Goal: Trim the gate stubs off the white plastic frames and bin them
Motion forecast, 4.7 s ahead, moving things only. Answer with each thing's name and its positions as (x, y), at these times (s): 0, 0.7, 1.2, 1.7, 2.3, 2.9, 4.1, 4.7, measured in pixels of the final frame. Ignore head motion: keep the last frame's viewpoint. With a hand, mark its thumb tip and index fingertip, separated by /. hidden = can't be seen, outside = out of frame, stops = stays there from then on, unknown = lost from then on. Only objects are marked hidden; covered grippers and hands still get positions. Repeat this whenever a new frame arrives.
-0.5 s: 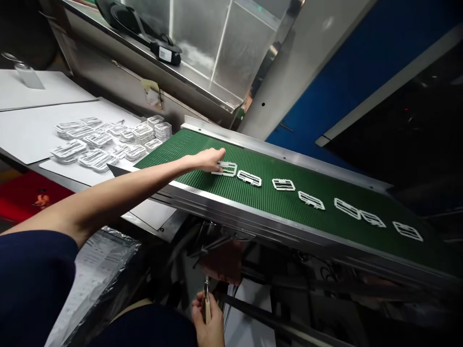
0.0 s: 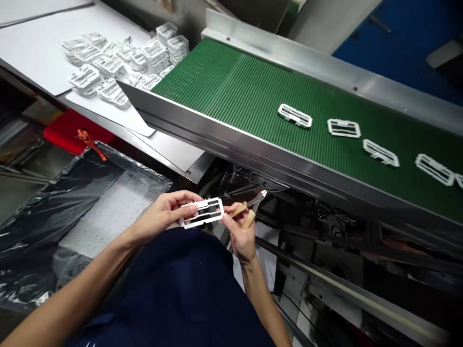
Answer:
side cutters with tan handles: (250, 209) (247, 208) (249, 206) (250, 204) (239, 206) (236, 213) (228, 247) (228, 252)
white plastic frame: (203, 213) (206, 212) (205, 215) (207, 217) (209, 221) (205, 224) (199, 258) (203, 259)
left hand: (200, 207)/(204, 204) (186, 216)/(194, 214) (189, 217)/(190, 219) (190, 218)/(191, 220) (193, 220)/(192, 223) (189, 216)/(191, 217) (202, 243)/(204, 249) (208, 241)/(204, 249)
right hand: (226, 217)/(229, 212) (224, 212)/(230, 210) (232, 210)/(230, 212) (237, 206)/(233, 210) (220, 217)/(225, 214) (217, 225)/(221, 221) (231, 255)/(227, 237) (243, 260)/(238, 241)

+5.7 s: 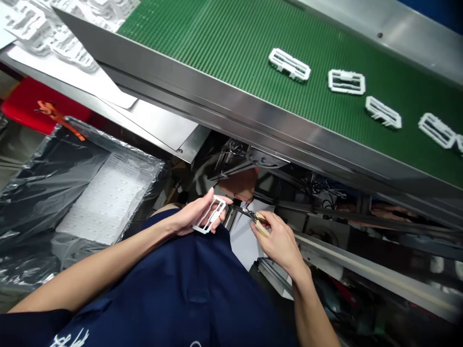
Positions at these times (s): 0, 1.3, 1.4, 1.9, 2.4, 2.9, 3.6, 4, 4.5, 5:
side cutters with tan handles: (253, 217) (292, 230) (294, 228) (283, 218) (269, 207) (276, 216) (256, 214) (257, 210) (257, 210) (251, 204)
white plastic frame: (209, 214) (251, 203) (260, 192) (251, 189) (258, 186) (267, 190) (252, 188) (250, 187) (246, 189) (236, 192)
left hand: (216, 193)/(232, 205) (268, 186)/(278, 192) (262, 177)/(278, 183) (255, 168)/(274, 174) (261, 161)/(272, 169) (261, 175)/(260, 175) (250, 182)/(244, 181) (238, 172)/(235, 176) (219, 176)/(220, 177) (235, 177)/(240, 177)
right hand: (255, 224)/(255, 218) (277, 226)/(274, 230) (270, 223)/(269, 224) (260, 215)/(261, 214) (249, 203)/(262, 199) (261, 208)/(276, 201) (253, 209)/(261, 202) (250, 207)/(259, 200) (246, 207)/(257, 200) (250, 197)/(236, 199)

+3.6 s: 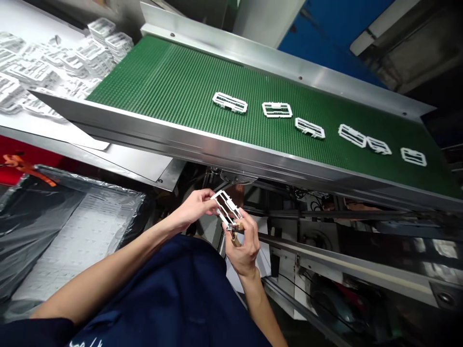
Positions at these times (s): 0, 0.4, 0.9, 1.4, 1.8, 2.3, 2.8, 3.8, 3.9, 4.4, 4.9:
side cutters with tan handles: (234, 232) (235, 228) (235, 228) (230, 223) (229, 222) (226, 221) (222, 220) (256, 115) (236, 73) (226, 72) (221, 204)
white plastic frame: (226, 208) (225, 207) (223, 210) (213, 215) (211, 215) (207, 214) (202, 216) (158, 207) (151, 210) (128, 219) (145, 228)
white plastic frame: (230, 102) (230, 102) (230, 102) (230, 102) (230, 102) (230, 102) (230, 102) (230, 102) (230, 102) (211, 93) (193, 210)
left hand: (224, 203)/(219, 203) (211, 196)/(211, 199) (197, 201)/(198, 202) (208, 201)/(214, 200) (205, 200)/(211, 199) (195, 197)/(208, 198) (196, 193)/(197, 201) (169, 190)/(171, 180) (162, 193)/(165, 179) (140, 181)/(153, 182) (175, 210)/(174, 210)
right hand: (231, 228)/(236, 220) (229, 227)/(234, 219) (225, 228)/(234, 219) (228, 217)/(215, 222) (223, 218)/(214, 224) (220, 219)/(210, 223) (215, 221)/(206, 223) (229, 132)/(241, 138) (230, 96)/(238, 90) (214, 106)/(225, 93) (206, 218)/(207, 200)

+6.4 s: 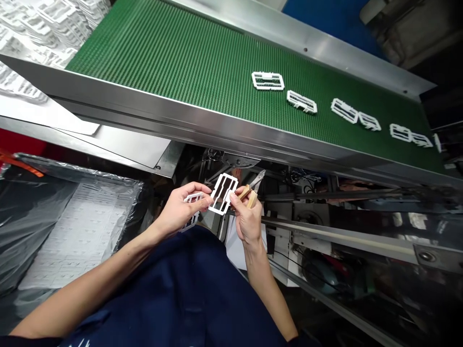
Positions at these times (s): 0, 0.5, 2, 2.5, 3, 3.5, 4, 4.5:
side cutters with tan handles: (252, 190) (238, 208) outside outside (295, 219) (216, 214) (205, 230) (221, 230)
white plastic frame: (191, 210) hidden hidden hidden (211, 200) (183, 200) hidden hidden
white plastic frame: (223, 194) (240, 209) hidden hidden (233, 219) (196, 225) (191, 236) (193, 240)
left hand: (214, 200)/(209, 194) (240, 194)/(234, 194) unknown
right hand: (232, 195)/(237, 193) (232, 207)/(229, 206) outside outside (280, 230)/(279, 226) (191, 237)/(199, 223) (184, 247)/(191, 228) (216, 236)/(218, 225)

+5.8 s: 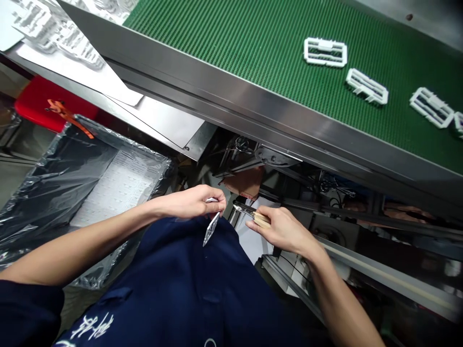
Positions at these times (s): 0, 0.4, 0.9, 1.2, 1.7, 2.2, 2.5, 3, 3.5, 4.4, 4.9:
side cutters with tan handles: (252, 215) (244, 196) (248, 205) (242, 199) (245, 199) (241, 201) (241, 202) (240, 200) (244, 202) (196, 210) (265, 207)
white plastic frame: hidden hidden (196, 205) (195, 197) (195, 198) (200, 200) (201, 200) (201, 199) (201, 198) (210, 193) (216, 1)
white plastic frame: (211, 228) (212, 226) (208, 203) (207, 194) (209, 194) (212, 196) (213, 196) (213, 195) (214, 194) (215, 191) outside
left hand: (228, 208)/(220, 215) (228, 213)/(230, 215) (209, 179)/(222, 184) (205, 170)/(220, 173) (205, 170)/(221, 172) (208, 168)/(226, 173) (205, 166)/(227, 174) (204, 165)/(227, 173) (203, 165)/(226, 174) (218, 173)/(225, 180) (280, 12)/(266, 38)
right hand: (248, 221)/(262, 227) (231, 203)/(234, 207) (234, 212)/(239, 213) (225, 206)/(230, 205) (227, 208)/(232, 206) (223, 210)/(228, 208) (224, 210)/(228, 208) (223, 209)/(228, 207) (226, 209)/(231, 207) (202, 216)/(201, 212) (252, 206)/(251, 204)

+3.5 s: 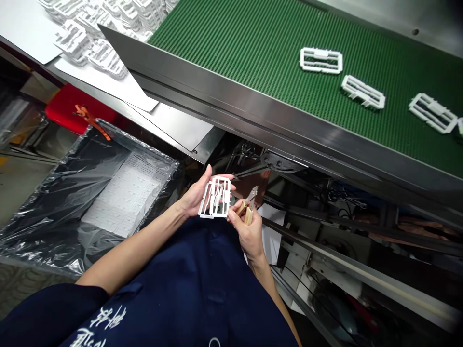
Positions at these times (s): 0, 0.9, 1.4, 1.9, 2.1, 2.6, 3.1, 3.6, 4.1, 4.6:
side cutters with tan handles: (249, 204) (202, 210) (270, 210) (275, 227) (285, 223) (264, 191) (264, 190) (260, 190) stops
white plastic frame: (207, 200) (216, 195) (232, 25) (273, 20) (287, 19) (193, 190) (189, 199) stops
white plastic frame: (220, 196) (221, 193) (238, 22) (279, 14) (293, 11) (196, 188) (192, 198) stops
white plastic frame: (321, 61) (321, 61) (321, 61) (329, 42) outside (223, 201) (223, 199) (230, 197) stops
left hand: (211, 168)/(232, 177) (224, 176)/(230, 183) (287, 34)/(274, 54) (317, 52)/(314, 38) outside (217, 191)/(216, 191) (217, 193)/(215, 191) (214, 189)/(214, 190) (216, 187)/(210, 193) (214, 187)/(214, 189)
right hand: (231, 210)/(235, 209) (208, 217)/(206, 213) (257, 209)/(256, 208) (264, 225)/(262, 224) (272, 218)/(271, 218) (250, 197)/(247, 201) (254, 191)/(248, 197) (243, 197)/(247, 195) stops

